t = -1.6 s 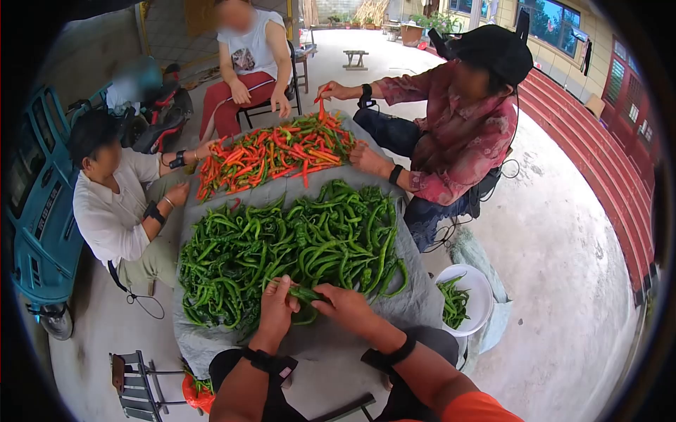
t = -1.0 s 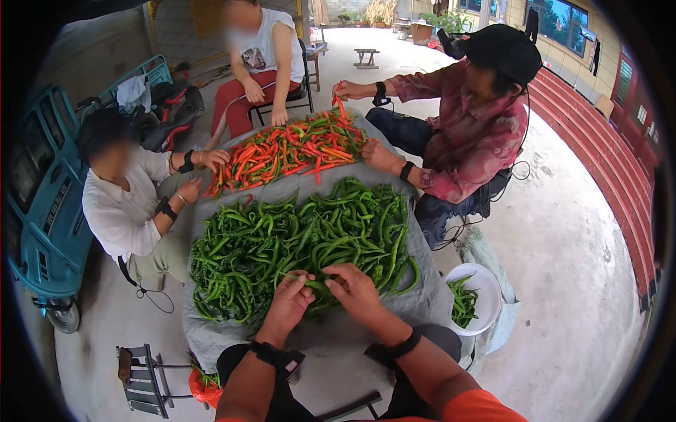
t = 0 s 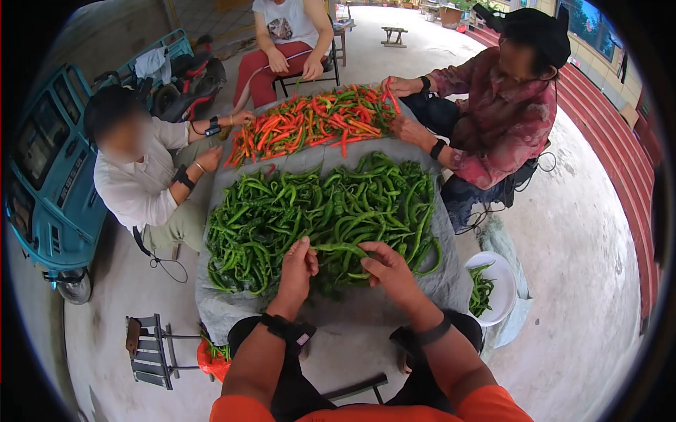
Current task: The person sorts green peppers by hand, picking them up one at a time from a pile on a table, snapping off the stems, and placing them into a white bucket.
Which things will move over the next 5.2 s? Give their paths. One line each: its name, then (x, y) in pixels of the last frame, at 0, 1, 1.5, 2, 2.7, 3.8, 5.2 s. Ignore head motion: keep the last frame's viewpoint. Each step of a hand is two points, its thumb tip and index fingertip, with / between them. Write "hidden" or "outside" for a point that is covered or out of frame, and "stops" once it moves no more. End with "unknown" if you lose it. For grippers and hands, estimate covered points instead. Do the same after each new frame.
left hand: (305, 237)/(310, 254) (327, 242)/(327, 228) (332, 240)/(324, 223) (322, 229)/(318, 221) (318, 229)/(313, 226) (305, 232)/(307, 237) (290, 230)/(300, 226)
right hand: (365, 260)/(361, 248) (388, 232)/(388, 216) (388, 239)/(378, 232) (387, 241)/(378, 236) (392, 242)/(381, 238) (387, 242)/(375, 239) (376, 245)/(367, 242)

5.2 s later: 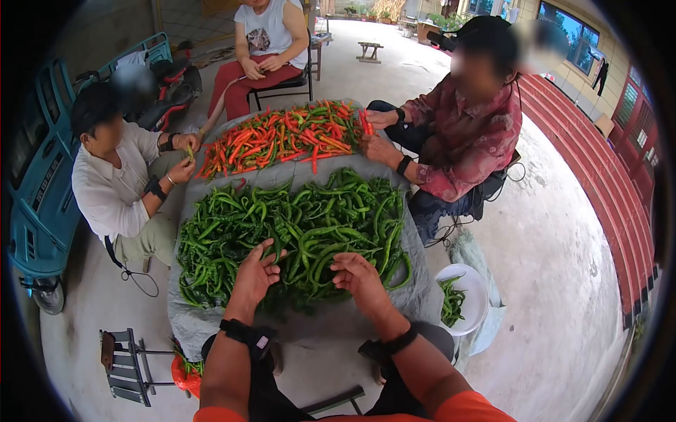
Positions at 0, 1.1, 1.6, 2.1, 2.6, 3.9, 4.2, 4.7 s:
left hand: (261, 246)/(271, 242) (248, 241)/(245, 236) (251, 257)/(245, 244) (306, 255)/(303, 239) (292, 248)/(295, 246) (290, 252)/(307, 227) (295, 248)/(306, 236) (283, 251)/(294, 241)

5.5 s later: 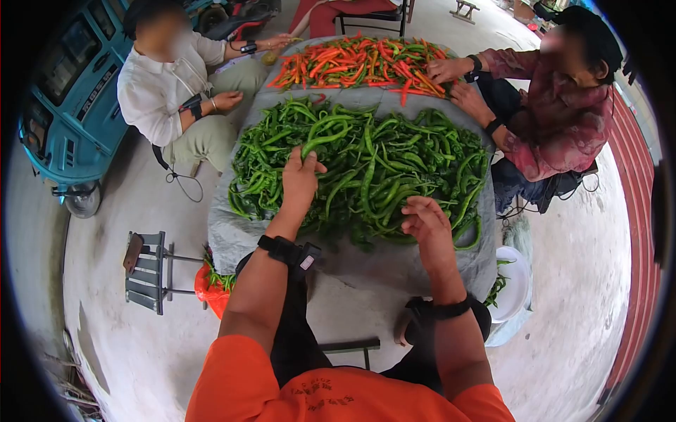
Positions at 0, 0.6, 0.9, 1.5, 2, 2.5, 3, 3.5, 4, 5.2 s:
left hand: (315, 156)/(318, 149) (338, 159)/(345, 165) (324, 157)/(324, 154) (342, 170)/(330, 150) (357, 180)/(344, 153) (355, 181)/(352, 158) (357, 181)/(352, 157) (355, 181)/(355, 159) (369, 179)/(372, 159) (400, 176)/(394, 170)
right hand: (420, 205)/(410, 201) (406, 210)/(398, 206) (406, 212)/(397, 208) (391, 227)/(384, 221) (387, 232)/(379, 226) (385, 234)/(377, 228) (380, 238)/(374, 232) (379, 240)/(374, 234) (415, 212)/(409, 205) (412, 223)/(405, 218)

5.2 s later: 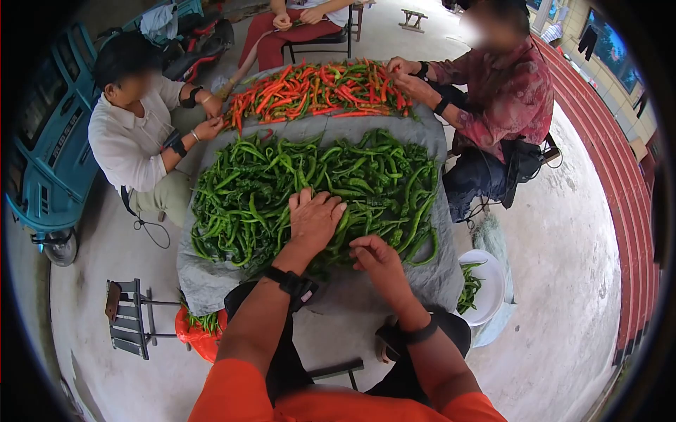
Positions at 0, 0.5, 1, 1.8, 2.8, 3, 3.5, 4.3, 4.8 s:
left hand: (343, 204)/(337, 199) (337, 202)/(335, 193) (295, 191)/(286, 170) (334, 236)/(335, 212) (352, 213)/(343, 200) (353, 209)/(345, 202) (355, 209)/(341, 183) (307, 202)/(301, 188) (318, 204)/(311, 203)
right hand: (358, 249)/(352, 245) (350, 256)/(346, 248) (342, 259)/(340, 253) (342, 249)/(345, 238) (397, 224)/(389, 221) (393, 230)/(385, 226) (396, 228)/(386, 225) (389, 220)/(394, 202) (382, 230)/(379, 218)

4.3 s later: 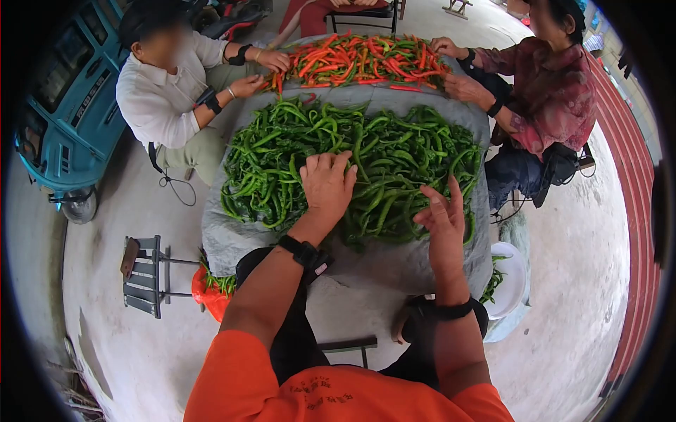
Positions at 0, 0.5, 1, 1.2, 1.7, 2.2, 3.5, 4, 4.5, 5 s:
long green pepper: hidden hidden (375, 147) (394, 165) (375, 155) (337, 141) hidden hidden hidden hidden
long green pepper: hidden hidden hidden hidden hidden hidden hidden hidden (297, 133) (330, 159)
left hand: (354, 168)/(349, 153) (364, 172)/(357, 169) (369, 177)/(375, 163) (380, 189)/(388, 178) (377, 185)/(382, 173) (337, 163)/(330, 145) (305, 173)/(298, 163) (305, 175)/(286, 168) (295, 156)/(289, 156) (324, 160)/(330, 165)
right hand: (440, 196)/(444, 179) (430, 205)/(427, 193) (430, 205)/(427, 192) (421, 204)/(419, 189) (441, 196)/(429, 193) (454, 188)/(439, 175) (449, 196)/(433, 188) (443, 195)/(428, 187) (446, 195)/(429, 186) (430, 195)/(414, 187)

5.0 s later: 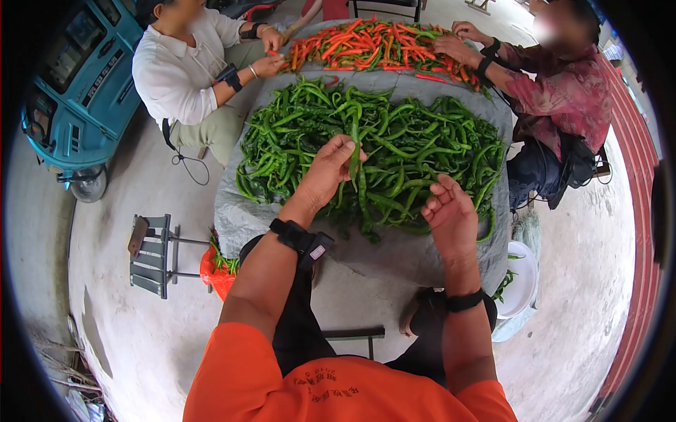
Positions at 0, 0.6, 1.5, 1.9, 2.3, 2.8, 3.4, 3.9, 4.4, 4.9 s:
long green pepper: hidden hidden (385, 154) (409, 189) (414, 188) hidden hidden hidden hidden hidden
long green pepper: hidden hidden hidden hidden hidden hidden (363, 133) (353, 135) (390, 178) (443, 155)
left hand: (350, 142)/(356, 148) (317, 138)/(307, 130) (369, 168)/(370, 153) (394, 197)/(403, 182) (393, 196)/(397, 179) (365, 178)/(373, 160) (344, 141)/(338, 136) (322, 133)/(328, 134) (366, 156)/(372, 157) (353, 169)/(347, 155)

